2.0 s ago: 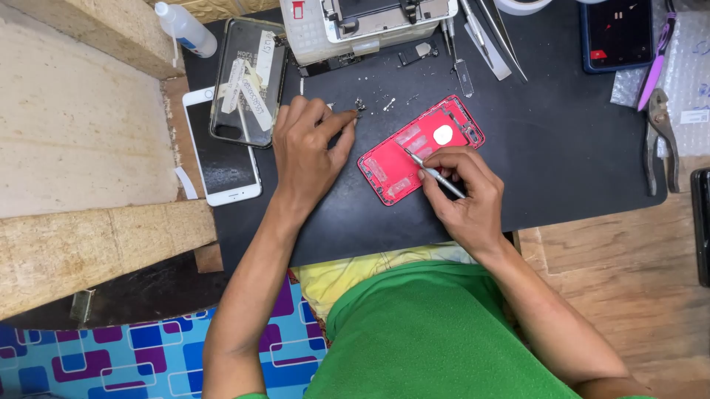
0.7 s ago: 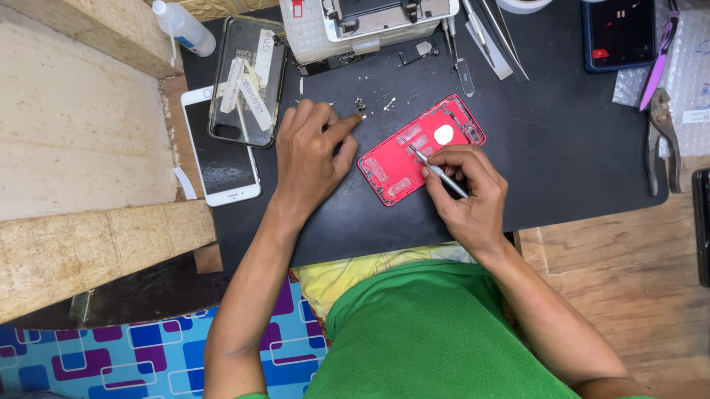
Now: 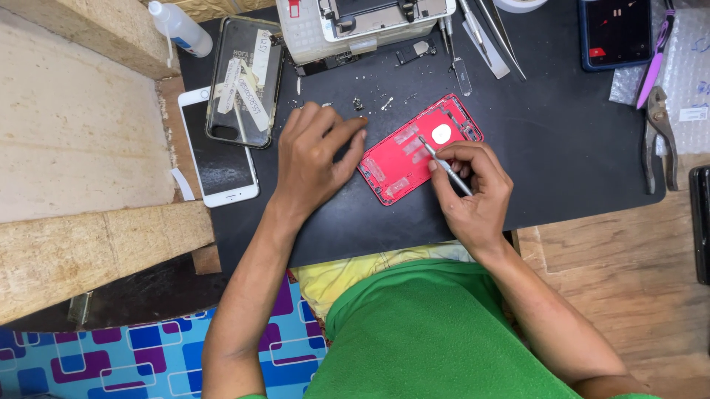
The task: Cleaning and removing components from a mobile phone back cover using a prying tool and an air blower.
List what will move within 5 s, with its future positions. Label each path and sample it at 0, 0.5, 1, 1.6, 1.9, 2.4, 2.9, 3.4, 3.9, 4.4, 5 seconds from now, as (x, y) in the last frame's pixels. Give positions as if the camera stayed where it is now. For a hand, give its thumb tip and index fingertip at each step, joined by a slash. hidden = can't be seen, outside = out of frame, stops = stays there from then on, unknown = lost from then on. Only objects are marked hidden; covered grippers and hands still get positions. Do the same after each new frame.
silver precision hand tool: (446, 167) (447, 167) (453, 165) (461, 160) (459, 157) (465, 163) (461, 161) stops
left hand: (362, 130)/(366, 123) (349, 123)/(352, 120) (309, 106)/(303, 129) (383, 147)/(382, 145) (381, 142)/(385, 140) (389, 150)/(394, 146) stops
right hand: (433, 158)/(439, 157) (437, 158)/(440, 157) (447, 158)/(450, 154) (449, 152)/(450, 147) (447, 149)/(448, 145) (452, 153)/(451, 150) (450, 153)/(447, 149) (449, 151)/(448, 148) (448, 147)/(445, 141) (442, 150)/(446, 140) (443, 151)/(446, 142)

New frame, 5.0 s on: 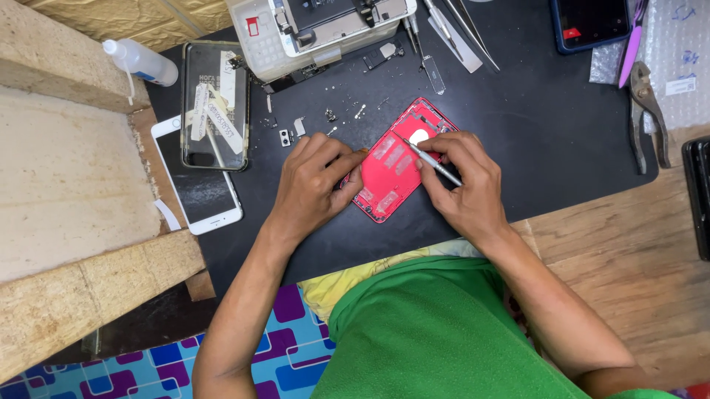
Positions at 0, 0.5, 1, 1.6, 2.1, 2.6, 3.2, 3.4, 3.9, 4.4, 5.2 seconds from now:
silver precision hand tool: (433, 163) (434, 163) (436, 164) (416, 173) (426, 167) (437, 163) (446, 158) stops
left hand: (360, 162)/(366, 160) (362, 162)/(365, 161) (362, 162)/(363, 158) (367, 152)/(368, 149) (350, 136)/(352, 136) (329, 136)/(335, 126) (320, 143)/(335, 134) (295, 136)/(310, 125) (300, 128)/(302, 125) (330, 135)/(319, 124) (330, 121)/(315, 112)
right hand: (418, 157)/(420, 147) (419, 157)/(420, 149) (423, 159)/(425, 151) (407, 172)/(409, 167) (416, 163)/(419, 158) (423, 156)/(426, 153) (434, 149)/(436, 146) stops

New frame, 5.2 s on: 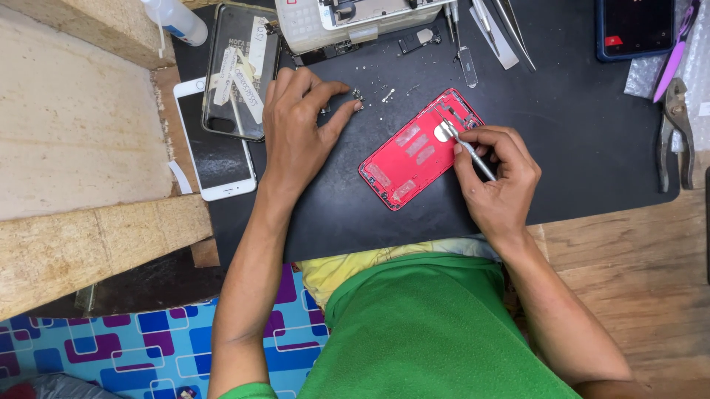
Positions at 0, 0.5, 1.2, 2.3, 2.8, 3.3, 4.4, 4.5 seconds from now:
left hand: (359, 100)/(345, 89) (356, 98)/(346, 91) (345, 92)/(343, 92) (337, 116)/(352, 102) (341, 122)/(349, 119) (337, 120)/(346, 119) (341, 121)/(356, 115) (343, 121)/(358, 115)

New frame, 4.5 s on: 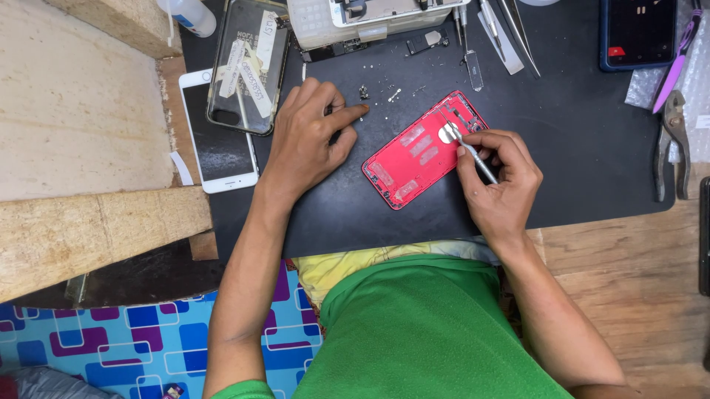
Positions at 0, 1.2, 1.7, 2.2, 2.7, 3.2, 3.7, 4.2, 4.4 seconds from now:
silver precision hand tool: (473, 154) (473, 154) (473, 153) (478, 151) (468, 160) (468, 161) (484, 158) (488, 151) (485, 144)
left hand: (350, 119)/(365, 113) (346, 117)/(361, 109) (346, 118)/(361, 114) (387, 137)/(384, 129) (397, 144)/(399, 142) (399, 144)/(404, 133) (400, 144)/(402, 144) (397, 145)/(410, 136) (398, 143)/(410, 137)
right hand: (462, 145)/(465, 142) (464, 144)/(465, 142) (462, 145)/(465, 141) (468, 144)/(471, 139) (457, 152)/(456, 148) (457, 150)/(456, 148) (470, 145)/(470, 139) (476, 141)/(475, 135) (476, 139)/(475, 132)

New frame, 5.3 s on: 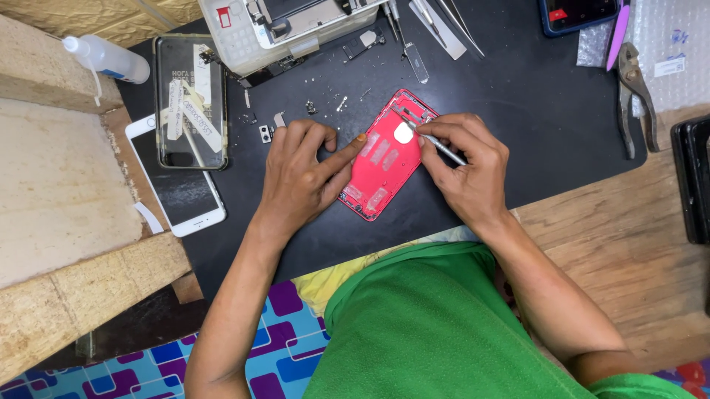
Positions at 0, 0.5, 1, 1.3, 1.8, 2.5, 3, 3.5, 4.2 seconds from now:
silver precision hand tool: (433, 141) (433, 139) (429, 137) (430, 138) (430, 138) (433, 138) (434, 146) (385, 150) (415, 147)
left hand: (349, 156)/(361, 146) (348, 157)/(362, 145) (349, 159)/(363, 146) (351, 160)/(363, 148) (352, 160)/(361, 148) (351, 158)/(360, 150) (352, 160)/(357, 148) (342, 155)/(331, 130) (344, 155)/(339, 133)
right hand: (422, 135)/(418, 131) (422, 133)/(419, 130) (418, 129)/(415, 125) (420, 129)/(419, 125) (417, 136)/(420, 126) (419, 136)/(421, 125) (422, 138)/(422, 133) (374, 148)/(373, 145) (399, 139)/(396, 136)

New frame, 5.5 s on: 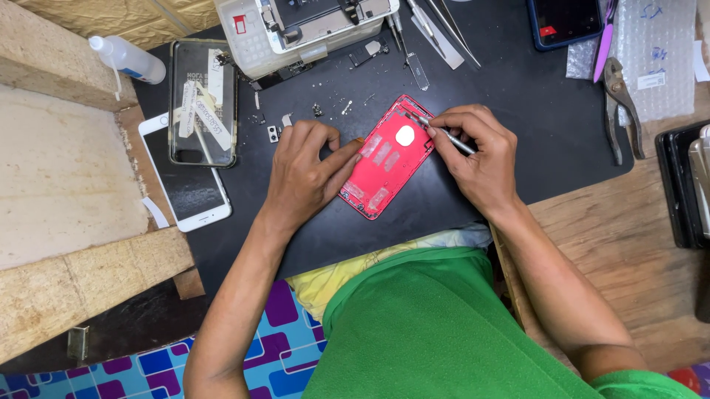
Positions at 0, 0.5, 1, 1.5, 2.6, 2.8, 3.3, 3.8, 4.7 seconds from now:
silver precision hand tool: (445, 134) (442, 133) (445, 132) (446, 133) (412, 145) (399, 140) (397, 141) (430, 137) (509, 100)
left hand: (357, 154)/(359, 146) (358, 154)/(361, 147) (358, 155)/(361, 147) (358, 153)/(362, 144) (354, 152)/(341, 120) (354, 153)/(342, 122) (354, 151)/(349, 126) (354, 151)/(346, 123) (358, 164)/(354, 147)
right hand: (431, 126)/(432, 125) (428, 124)/(428, 119) (431, 124)/(431, 115) (430, 128)/(431, 116) (400, 141)/(396, 135) (391, 140)/(387, 132) (388, 141)/(384, 134) (415, 129)/(413, 122) (502, 91)/(500, 78)

